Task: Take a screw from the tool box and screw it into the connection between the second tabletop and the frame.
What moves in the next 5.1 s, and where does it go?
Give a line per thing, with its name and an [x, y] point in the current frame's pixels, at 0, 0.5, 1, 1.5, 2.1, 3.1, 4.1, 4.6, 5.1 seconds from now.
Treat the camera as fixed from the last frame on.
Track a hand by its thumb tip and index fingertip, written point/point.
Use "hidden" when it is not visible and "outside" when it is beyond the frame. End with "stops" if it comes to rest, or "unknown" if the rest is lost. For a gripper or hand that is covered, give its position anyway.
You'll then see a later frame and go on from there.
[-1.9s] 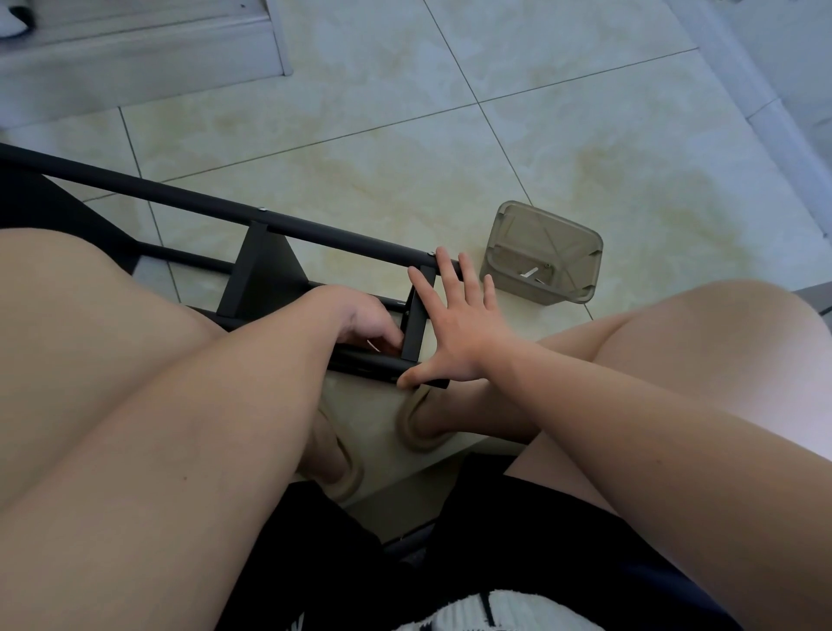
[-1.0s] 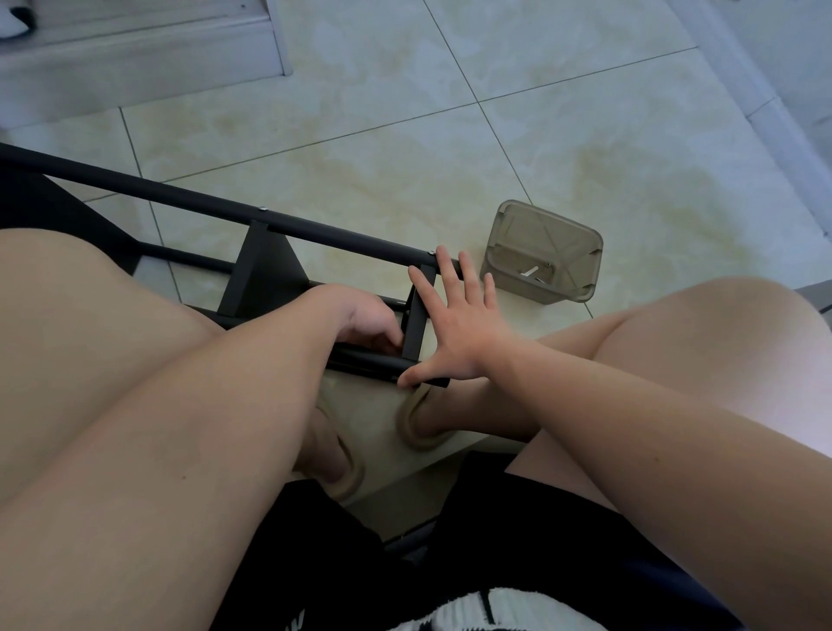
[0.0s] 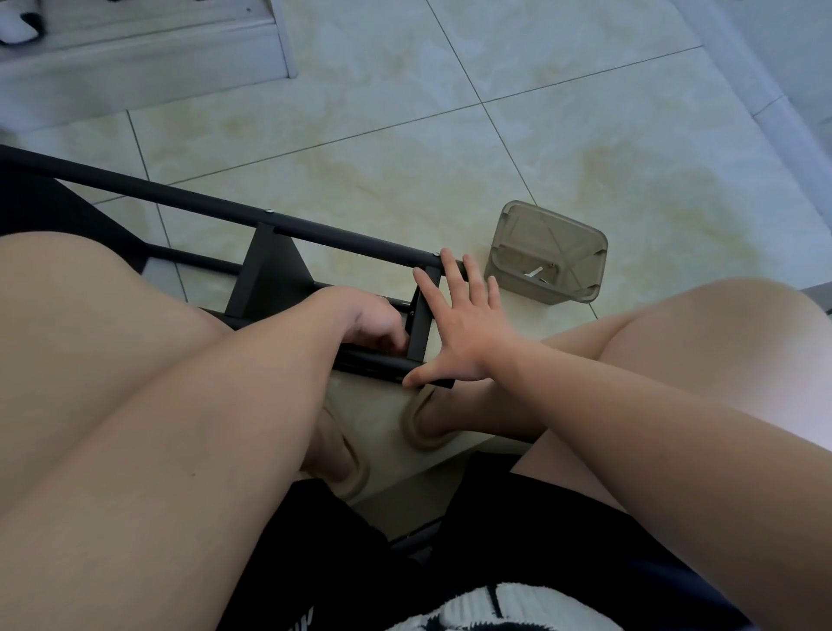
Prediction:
black metal shelf rack: [263, 273] [263, 273] [264, 273] [264, 273] [263, 273] [262, 274] [262, 274] [253, 261] [251, 230]
left hand: [395, 353]/[402, 362] [398, 356]/[402, 367] [397, 353]/[404, 365] [395, 356]/[407, 363] [394, 355]/[411, 364] [404, 354]/[411, 363] [395, 353]/[410, 358] [400, 335]/[407, 349] [406, 283]/[407, 287]
right hand: [401, 381]/[421, 266] [400, 382]/[420, 266] [400, 382]/[420, 266] [399, 381]/[421, 266] [399, 381]/[421, 267] [399, 381]/[421, 267] [399, 381]/[420, 266] [396, 358]/[409, 246] [409, 302]/[402, 194]

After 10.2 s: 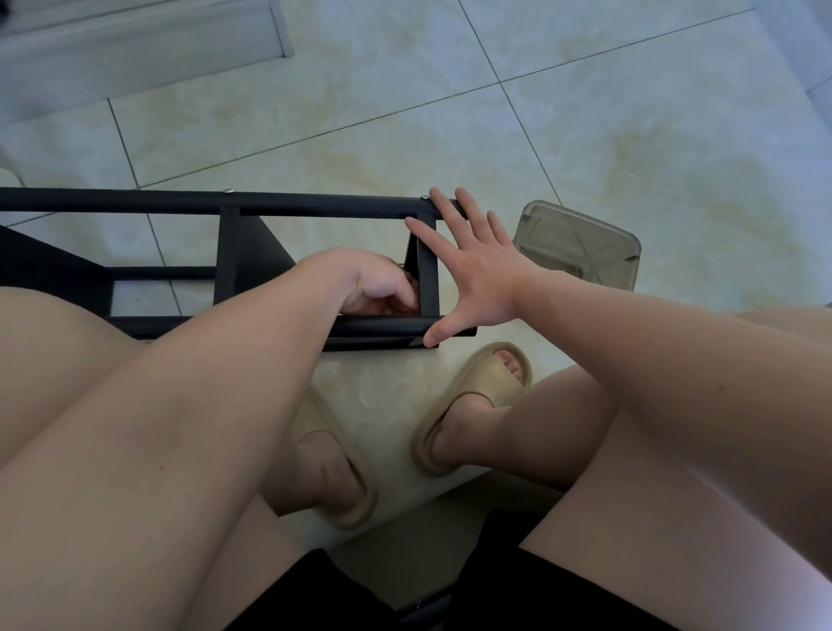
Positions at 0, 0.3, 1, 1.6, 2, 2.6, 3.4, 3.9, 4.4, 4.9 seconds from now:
left hand: [407, 314]/[426, 315] [411, 318]/[429, 322] [408, 317]/[426, 315] [413, 319]/[423, 324] [418, 317]/[422, 330] [420, 320]/[423, 332] [420, 323]/[431, 331] [414, 322]/[423, 331] [415, 321]/[426, 330] [415, 322]/[428, 326]

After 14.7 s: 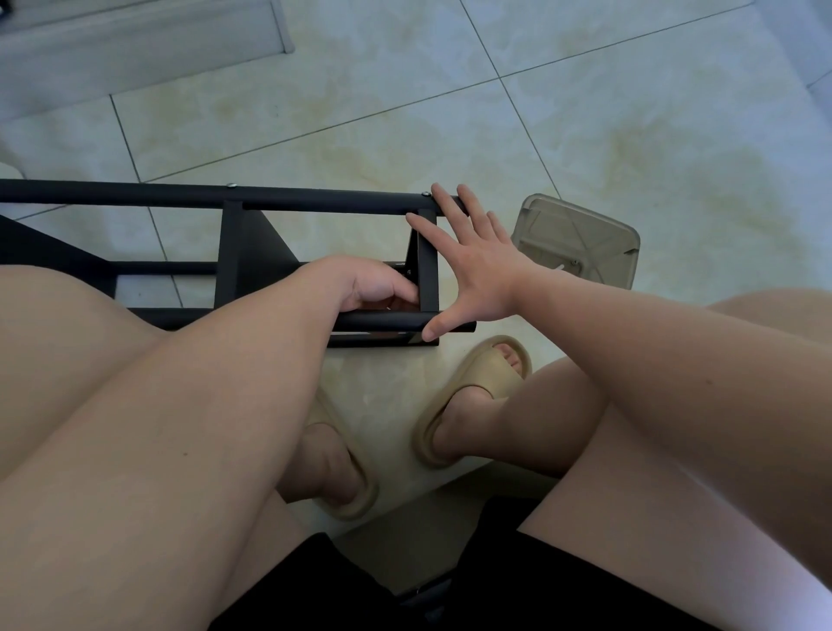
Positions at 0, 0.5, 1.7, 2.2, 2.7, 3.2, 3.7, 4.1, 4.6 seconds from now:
black metal shelf rack: [242, 256] [241, 257] [239, 282] [236, 243] [252, 187] [272, 203] [270, 207] [275, 185] [275, 185]
small screw: hidden hidden hidden hidden hidden hidden [536, 233] [556, 254] [574, 273]
left hand: [420, 313]/[424, 323] [419, 310]/[427, 322] [363, 327]/[340, 301] [354, 194]/[331, 192] [305, 82]/[301, 79] [312, 93]/[307, 92] [349, 119]/[338, 87] [488, 180]/[496, 147] [516, 279]/[523, 270]
right hand: [418, 338]/[414, 213] [419, 338]/[413, 214] [408, 367]/[411, 282] [405, 243]/[405, 142] [362, 120]/[359, 36] [351, 117]/[363, 73] [419, 138]/[419, 85] [546, 230]/[538, 186] [580, 287]/[572, 282]

